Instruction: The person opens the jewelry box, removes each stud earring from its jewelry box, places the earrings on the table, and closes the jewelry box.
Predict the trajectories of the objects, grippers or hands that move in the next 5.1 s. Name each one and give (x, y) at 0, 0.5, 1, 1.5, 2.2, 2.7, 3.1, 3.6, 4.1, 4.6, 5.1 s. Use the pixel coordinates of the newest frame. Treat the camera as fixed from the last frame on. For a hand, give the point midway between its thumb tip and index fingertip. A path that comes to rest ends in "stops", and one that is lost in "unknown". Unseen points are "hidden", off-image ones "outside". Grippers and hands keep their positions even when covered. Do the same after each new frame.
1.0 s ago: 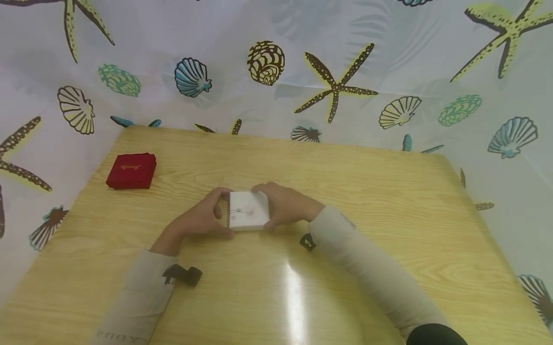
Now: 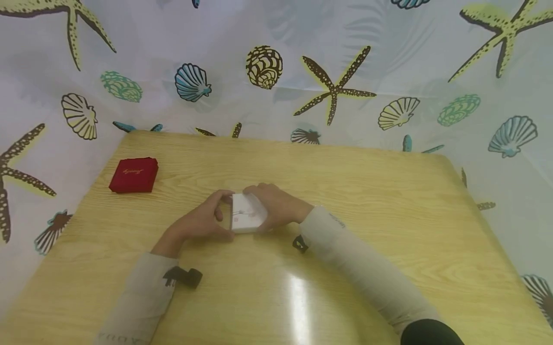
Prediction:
white jewelry box: (251, 212) (259, 201) (275, 189) (293, 181) (322, 178) (323, 183) (327, 185) stops
red jewelry box lid with gold lettering: (134, 172) (134, 172) (134, 172) (134, 172) (134, 172) (134, 172) (136, 173) (136, 174) (137, 173) (139, 175) (156, 179)
red jewelry box base with black insert: (134, 182) (134, 182) (134, 182) (134, 182) (134, 182) (134, 182) (136, 182) (136, 183) (137, 182) (139, 183) (155, 188)
left hand: (238, 211) (236, 208) (221, 203) (201, 199) (159, 180) (136, 171) (136, 172) (138, 175) (142, 177) (144, 176) (160, 182)
right hand: (252, 210) (261, 199) (276, 188) (294, 180) (319, 175) (322, 180) (326, 182) (324, 183) (325, 184) (325, 182) (321, 180)

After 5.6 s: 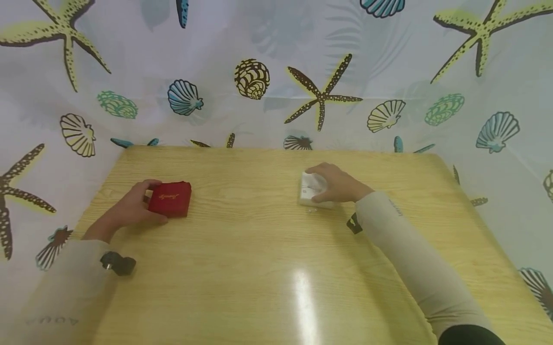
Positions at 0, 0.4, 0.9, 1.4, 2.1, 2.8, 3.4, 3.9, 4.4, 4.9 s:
red jewelry box lid with gold lettering: (169, 196) (190, 204) (213, 212) (224, 215) (240, 217) (260, 220) stops
red jewelry box base with black insert: (169, 205) (190, 213) (213, 220) (224, 223) (240, 226) (260, 229) stops
left hand: (174, 198) (191, 205) (212, 213) (223, 216) (237, 218) (256, 222) (256, 221) (251, 221) stops
right hand: (309, 185) (311, 184) (308, 186) (297, 190) (278, 200) (269, 213) (263, 221) stops

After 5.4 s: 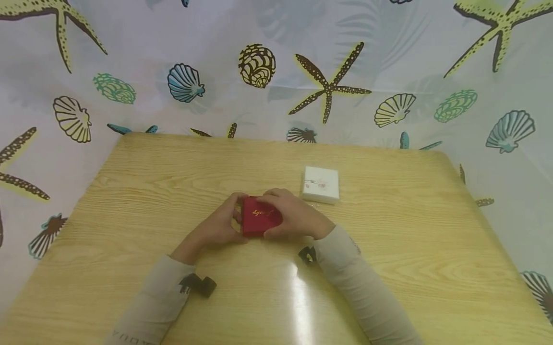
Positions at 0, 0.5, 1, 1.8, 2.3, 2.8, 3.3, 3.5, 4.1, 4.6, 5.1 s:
red jewelry box lid with gold lettering: (262, 214) (263, 214) (263, 214) (264, 212) (271, 193) (276, 180) stops
right hand: (263, 215) (264, 217) (264, 216) (265, 214) (272, 197) (276, 185) (276, 184) (277, 185) (278, 179) (272, 201) (267, 218)

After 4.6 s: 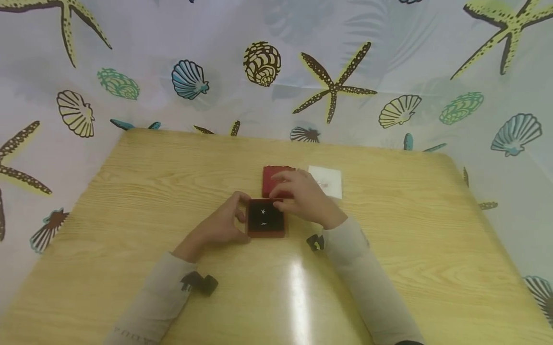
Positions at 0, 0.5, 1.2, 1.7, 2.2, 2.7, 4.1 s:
right hand: (275, 201) (269, 217) stops

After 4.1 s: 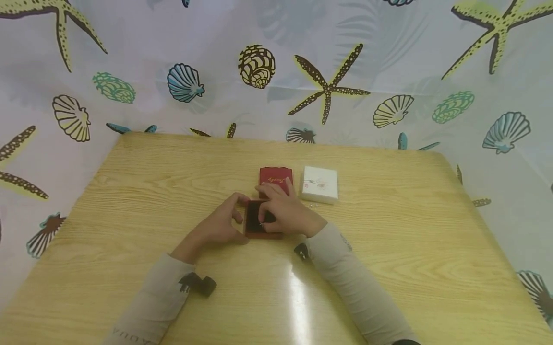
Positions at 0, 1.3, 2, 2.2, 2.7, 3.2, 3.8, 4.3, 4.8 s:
small silver stud earring: hidden (295, 208) (309, 210) (310, 211) hidden hidden hidden hidden hidden
right hand: (267, 221) (300, 207) (313, 209) (313, 210) (313, 210) (296, 198) (268, 210) stops

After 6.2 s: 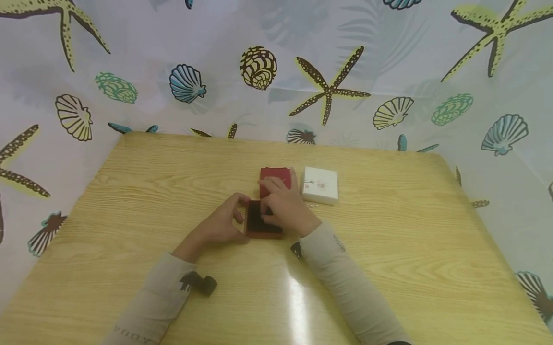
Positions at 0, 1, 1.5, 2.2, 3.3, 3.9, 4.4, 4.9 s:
red jewelry box lid with gold lettering: (276, 181) (276, 181) (276, 181) (276, 181) (276, 181) (276, 183) (279, 180) (268, 203)
small silver stud earring: hidden (286, 207) (313, 207) (311, 211) hidden hidden hidden hidden
right hand: (268, 214) (291, 206) (314, 205) (318, 210) (274, 177) (270, 185) (271, 182) (261, 205)

